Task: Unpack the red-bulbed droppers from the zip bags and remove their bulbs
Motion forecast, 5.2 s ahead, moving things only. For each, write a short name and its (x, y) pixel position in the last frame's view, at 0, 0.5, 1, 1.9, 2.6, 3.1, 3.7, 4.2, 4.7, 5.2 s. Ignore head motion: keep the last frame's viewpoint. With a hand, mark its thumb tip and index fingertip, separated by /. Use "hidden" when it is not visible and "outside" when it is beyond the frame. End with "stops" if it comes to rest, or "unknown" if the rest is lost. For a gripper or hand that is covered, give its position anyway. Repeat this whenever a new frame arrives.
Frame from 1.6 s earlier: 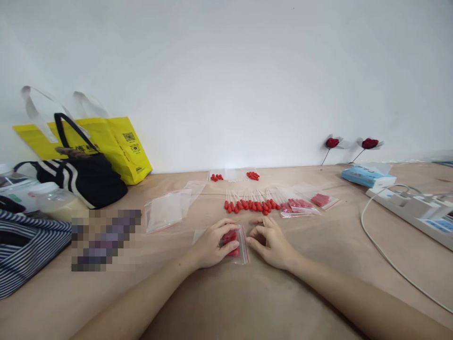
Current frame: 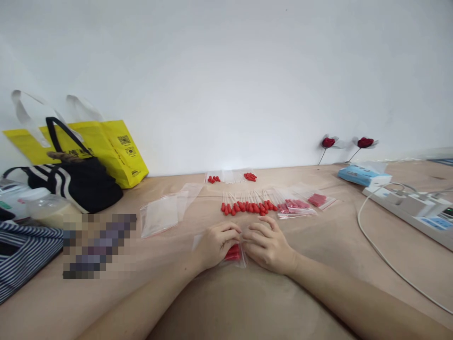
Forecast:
clear zip bag: (223, 252) (225, 257) (225, 261) (231, 249) (229, 247) (228, 249) (228, 250) (228, 250) (228, 249) (225, 253)
pair of red-bulbed droppers: hidden hidden hidden hidden hidden hidden (243, 246) (245, 245) (256, 230) (239, 213)
left hand: (237, 238)/(241, 245) (240, 241)/(244, 243) (240, 250)/(240, 255) (235, 262)/(239, 234) (233, 254)/(238, 233) (234, 256)/(238, 235) (233, 258)/(237, 236) (234, 258)/(238, 238) (233, 258)/(237, 236) (237, 213)/(242, 215)
right hand: (247, 246)/(244, 251) (247, 248)/(248, 255) (242, 252)/(246, 260) (250, 245)/(251, 249) (244, 258)/(245, 243) (242, 267)/(247, 246) (247, 259)/(247, 249) (245, 259)/(244, 247) (262, 228)/(265, 225) (247, 223)/(247, 224)

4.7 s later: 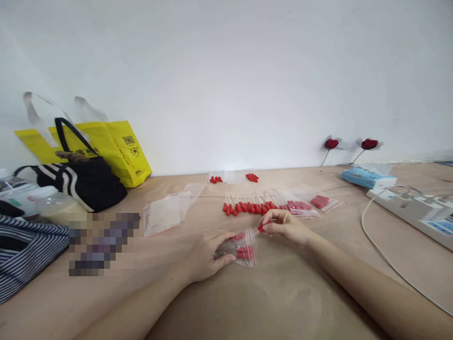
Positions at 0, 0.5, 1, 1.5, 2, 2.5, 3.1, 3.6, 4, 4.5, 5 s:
pair of red-bulbed droppers: (258, 230) (241, 213) (216, 205) (219, 204) stops
bunch of red-bulbed droppers: (238, 250) (238, 250) (238, 250) (238, 250) (238, 250) (238, 250) (238, 250) (238, 250) (238, 248) (247, 247) (270, 236)
left hand: (234, 258)/(239, 236) (239, 213)/(244, 216) (224, 201)/(217, 199) (227, 199)/(222, 199) (223, 202)/(221, 205) (221, 205)/(218, 207) (217, 210)/(216, 216) (232, 262)/(235, 236) (232, 261)/(235, 238) stops
right hand: (264, 228)/(266, 225) (248, 224)/(249, 224) (263, 235)/(260, 237) (258, 245)/(257, 250) (256, 245)/(255, 249) (253, 244)/(253, 250) (252, 244)/(250, 250) (245, 240)/(241, 237) (243, 257)/(244, 249) (253, 258)/(245, 255) (264, 236)/(266, 232)

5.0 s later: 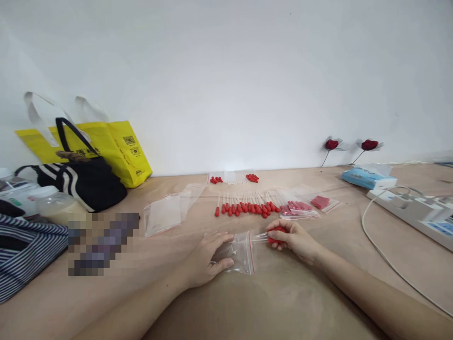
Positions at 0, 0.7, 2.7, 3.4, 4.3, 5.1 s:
clear zip bag: (230, 253) (227, 258) (227, 258) (227, 258) (171, 211) (164, 219)
bunch of red-bulbed droppers: (270, 236) (248, 222) hidden hidden (216, 208) (216, 208)
left hand: (231, 262)/(234, 240) (240, 214)/(247, 220) unknown
right hand: (264, 236)/(265, 232) (250, 224)/(247, 221) (269, 242)/(265, 246) (268, 243)/(262, 244) (268, 244)/(262, 246) (298, 213)/(293, 201)

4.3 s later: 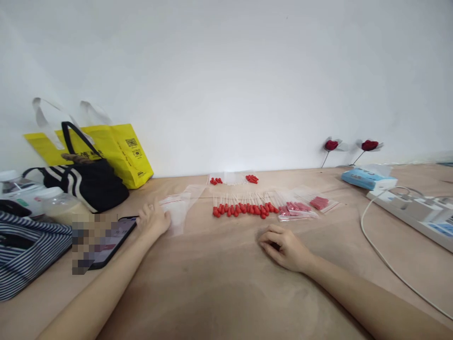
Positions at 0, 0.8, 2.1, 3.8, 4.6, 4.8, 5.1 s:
clear zip bag: (172, 212) (164, 219) stops
clear zip bag: (297, 208) (293, 208) (231, 255) (224, 262) (222, 269) (221, 271) (229, 261)
left hand: (167, 208)/(158, 198) (197, 216)/(200, 214) (233, 233)/(240, 224) (233, 234)/(239, 240) (242, 246)/(242, 253) (241, 244)/(239, 252) (235, 257)/(241, 234)
right hand: (266, 245)/(261, 247) (297, 214)/(293, 202) (243, 240)/(242, 233) (249, 243)/(246, 246) (246, 246)/(251, 253) (246, 247)/(252, 255) (251, 251)/(248, 252)

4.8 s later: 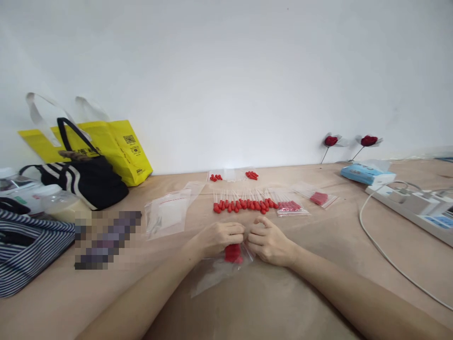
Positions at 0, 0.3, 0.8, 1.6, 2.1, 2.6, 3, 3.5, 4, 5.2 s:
clear zip bag: (223, 264) (231, 255) (231, 251) (231, 245) (231, 245) (231, 244) (231, 245) (230, 244) (228, 244) (223, 247)
bunch of red-bulbed droppers: hidden hidden hidden (235, 241) (236, 239) (237, 239) (242, 234) (251, 229) (275, 226) (206, 204)
left hand: (242, 238)/(240, 247) (236, 252)/(241, 229) (237, 261)/(242, 230) (234, 255)/(238, 228) (237, 257)/(240, 229) (237, 256)/(238, 227) (237, 257)/(238, 227) (234, 255)/(237, 228) (232, 251)/(237, 230) (217, 201)/(209, 203)
right hand: (247, 241)/(253, 249) (252, 246)/(248, 246) (247, 245)/(246, 244) (244, 246)/(233, 235) (236, 246)/(240, 241) (240, 244)/(240, 242) (244, 242)/(243, 238) (254, 241)/(254, 230) (282, 234)/(277, 225) (258, 231)/(258, 233)

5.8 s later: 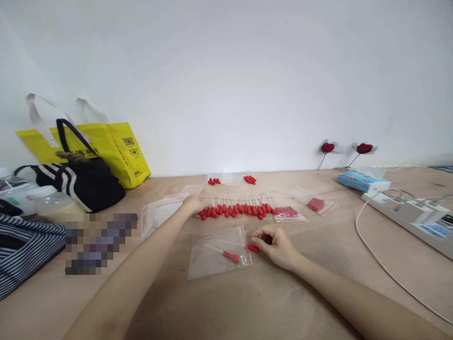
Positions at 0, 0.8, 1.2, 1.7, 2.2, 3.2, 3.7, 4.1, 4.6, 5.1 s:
clear zip bag: (219, 252) (222, 252) (222, 251) (222, 252) (224, 251) (220, 250) (220, 250) (220, 250) (224, 250) (195, 245)
pair of red-bulbed droppers: (236, 251) (237, 253) (238, 252) (243, 249) (266, 236) (225, 207) stops
left hand: (212, 206)/(203, 208) (229, 270)/(237, 242) (225, 259)/(236, 237) (225, 257)/(233, 235) (225, 259)/(234, 240) (229, 202)/(230, 205) (234, 191)/(232, 192) (235, 201)/(231, 199) (237, 241)/(233, 229) (199, 220)/(195, 221)
right hand: (253, 240)/(252, 242) (249, 252)/(246, 248) (239, 255)/(238, 253) (247, 254)/(240, 253) (269, 240)/(262, 237) (258, 245)/(249, 232) (266, 252)/(257, 247) stops

